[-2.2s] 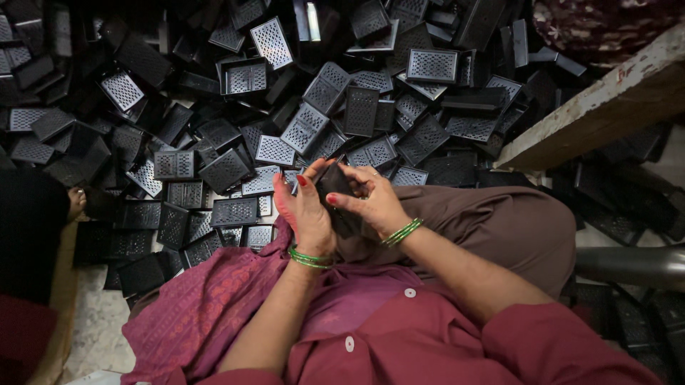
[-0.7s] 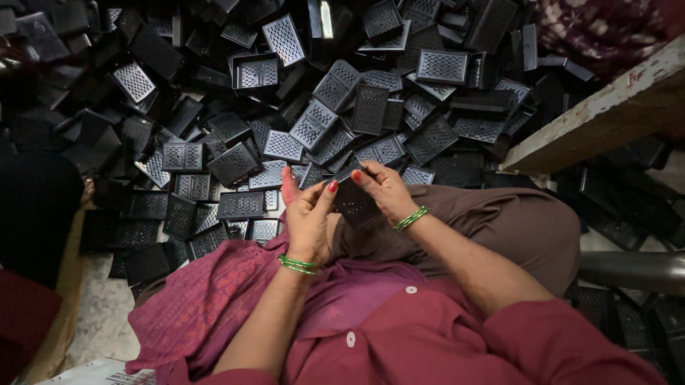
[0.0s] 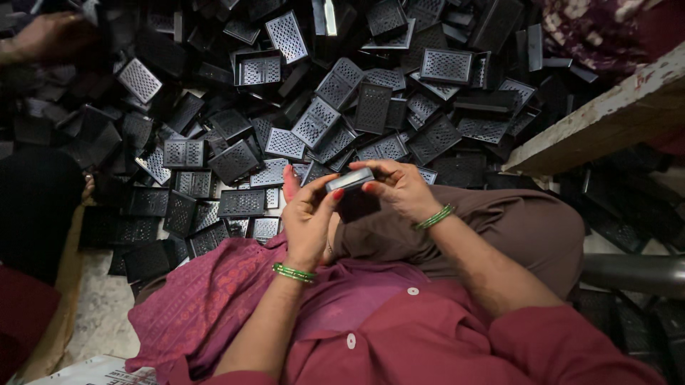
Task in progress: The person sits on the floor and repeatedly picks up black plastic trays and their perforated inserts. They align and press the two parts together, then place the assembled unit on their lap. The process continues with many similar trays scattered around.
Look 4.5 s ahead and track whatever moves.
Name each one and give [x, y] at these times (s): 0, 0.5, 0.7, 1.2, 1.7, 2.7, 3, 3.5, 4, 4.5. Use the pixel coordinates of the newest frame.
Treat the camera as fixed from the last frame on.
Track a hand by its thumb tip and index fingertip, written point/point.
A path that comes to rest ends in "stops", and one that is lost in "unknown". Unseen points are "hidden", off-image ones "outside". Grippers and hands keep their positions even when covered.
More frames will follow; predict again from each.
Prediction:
black plastic grater box: [352, 190] [361, 186] [346, 179] [381, 135] [363, 141] hidden hidden hidden hidden hidden
left hand: [339, 193]/[335, 177] [351, 204]/[345, 188] [341, 201]/[333, 191] [253, 256]/[233, 258] [271, 176]/[288, 183] [278, 299]/[267, 290] [283, 283]/[271, 274] [285, 270]/[271, 260] [284, 272]/[268, 260] [260, 209]/[252, 200]
right hand: [365, 186]/[355, 168] [370, 173]/[364, 162] [359, 183]/[354, 172] [379, 160]/[399, 132] [355, 244]/[348, 228] [308, 235]/[313, 234] [308, 241]/[313, 236] [310, 245]/[315, 232] [323, 239]/[324, 212] [336, 239]/[326, 208]

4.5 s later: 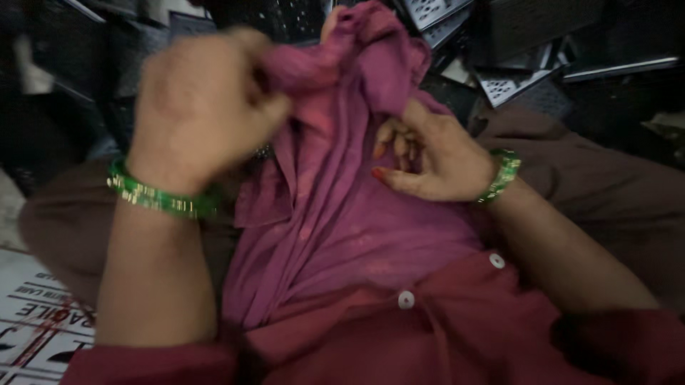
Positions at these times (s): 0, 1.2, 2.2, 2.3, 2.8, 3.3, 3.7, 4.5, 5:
black perforated grater insert: hidden hidden hidden hidden hidden hidden [280, 1] [356, 126] [385, 96]
black plastic tray: hidden hidden hidden hidden hidden hidden outside [402, 91] [444, 78]
left hand: [263, 98]/[244, 73] [360, 105]/[358, 86] outside outside [293, 4]/outside [280, 60]/outside [292, 44]/outside [357, 157]/[358, 111] [347, 144]/[354, 101]
right hand: [388, 179]/[384, 120] [467, 58]/outside [430, 73]/[454, 33] [462, 44]/outside [455, 29]/outside outside [422, 19]/outside [380, 134]/[398, 66] [426, 91]/[433, 18]

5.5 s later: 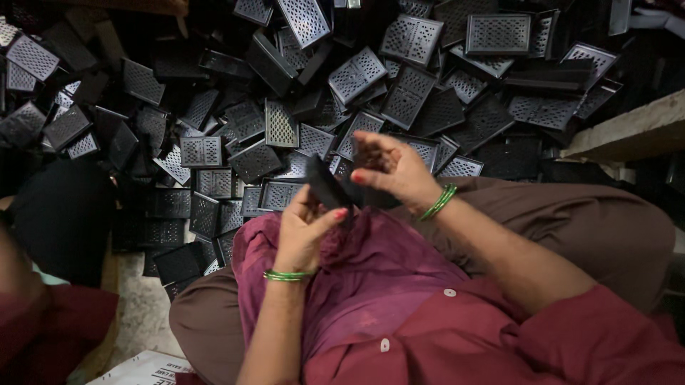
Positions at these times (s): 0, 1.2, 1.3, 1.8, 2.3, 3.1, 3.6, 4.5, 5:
black perforated grater insert: [329, 189] [337, 209] [337, 211] [337, 214] [339, 214] [333, 210] [337, 204] [340, 213] [373, 252]
black plastic tray: [371, 180] [358, 202] [358, 205] [356, 208] [356, 208] [352, 204] [353, 200] [340, 213] [373, 254]
black plastic grater box: hidden hidden hidden hidden hidden hidden hidden [391, 190] [371, 183]
left hand: [343, 214]/[332, 179] [355, 232]/[330, 185] [353, 234]/[331, 185] [353, 229]/[331, 182] [352, 230]/[330, 183] [343, 230]/[325, 181] [349, 229]/[326, 181] [319, 196]/[322, 197] [379, 242]/[356, 229]
right hand: [358, 178]/[355, 138] [359, 234]/[334, 182] [359, 235]/[334, 184] [360, 236]/[334, 186] [359, 236]/[336, 187] [351, 236]/[335, 183] [354, 234]/[335, 178] [347, 193]/[357, 194] [374, 192]/[378, 165]

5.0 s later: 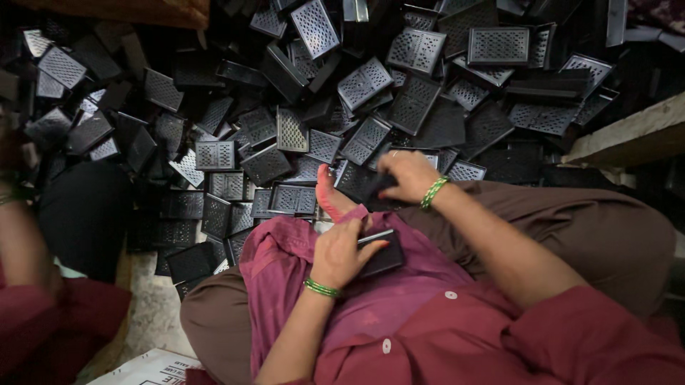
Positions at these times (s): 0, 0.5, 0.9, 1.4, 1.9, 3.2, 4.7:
black plastic grater box: [377, 186] [395, 270] stops
black perforated grater insert: [293, 200] [293, 200] [274, 197] [324, 192] [241, 192] [183, 204] [242, 201]
black perforated grater insert: hidden hidden [375, 133] [376, 159] [386, 149] stops
left hand: [384, 242]/[362, 230] [295, 218]/[291, 201] [282, 203]/[272, 196] [341, 197]/[305, 181] [235, 181]/[248, 178] [159, 196]/[180, 194] [226, 183]/[270, 190]
right hand: [380, 195]/[383, 169] [362, 216]/[355, 199] [383, 156]/[384, 141] [384, 162]/[392, 128] [376, 153]/[380, 134] [336, 184]/[338, 153] [291, 139]/[299, 109]

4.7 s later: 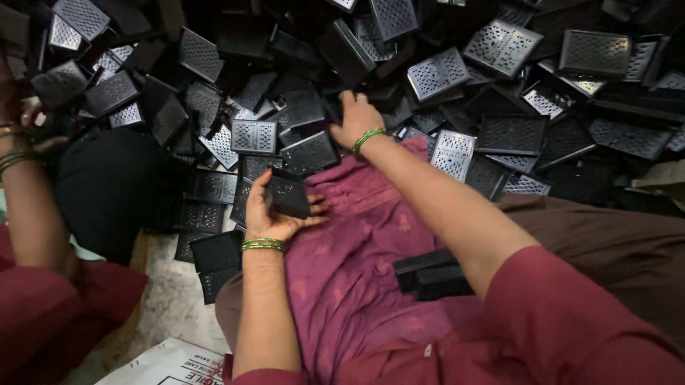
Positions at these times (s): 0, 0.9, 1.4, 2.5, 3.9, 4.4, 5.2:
black perforated grater insert: [287, 194] [333, 190] [441, 190] [439, 198] [428, 200] [415, 210] [379, 263]
black plastic tray: [334, 109] [495, 133] [462, 190] [450, 208] [428, 203] [415, 212] [379, 263]
black plastic tray: [511, 135] [511, 135] [511, 135] [511, 135] [511, 135] [511, 135] [492, 135]
left hand: [266, 171]/[309, 182] [308, 173]/[338, 170] [453, 196]/[430, 173] [441, 208]/[417, 177] [404, 180]/[398, 188] [385, 185]/[380, 188] [334, 135]/[317, 137]
right hand: [333, 128]/[345, 97] [515, 116]/[503, 107] [464, 187]/[440, 152] [452, 214]/[439, 165] [439, 188]/[441, 177] [423, 212]/[425, 188] [478, 153]/[505, 120]

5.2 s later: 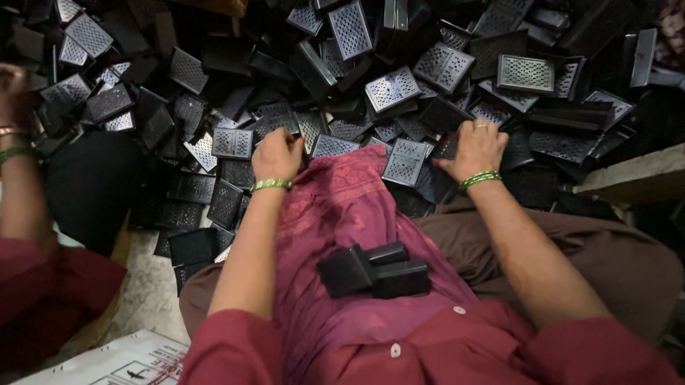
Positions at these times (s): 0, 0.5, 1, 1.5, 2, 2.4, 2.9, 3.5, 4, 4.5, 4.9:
black perforated grater insert: [309, 128] [310, 126] [393, 182] [385, 194] [367, 184] [335, 189] [297, 195] [301, 186] [305, 190] [305, 191] [315, 190]
black plastic tray: [452, 144] [449, 143] [412, 177] [384, 194] [382, 219] [269, 219] hidden hidden hidden hidden hidden
black perforated grater insert: [405, 161] [405, 161] [405, 161] [405, 161] [405, 161] [405, 161] [405, 161] [405, 161] [405, 161] [389, 148] [374, 143]
left hand: [306, 142]/[291, 144] [299, 143]/[290, 147] [391, 190]/[381, 192] [357, 179]/[381, 176] [364, 190]/[380, 188] [306, 200]/[316, 187] [298, 196]/[310, 168] [276, 173]/[315, 163] [290, 177]/[314, 168] [290, 172]/[317, 166] [317, 178]/[327, 168]
right hand: [440, 161]/[463, 132] [457, 134]/[464, 129] [418, 147]/[413, 146] [402, 159]/[376, 167] [382, 192]/[372, 180] [306, 207]/[284, 177] [307, 185]/[299, 167] [432, 156]/[440, 134] [442, 143]/[455, 133] [404, 152]/[404, 154] [373, 149]/[392, 121]

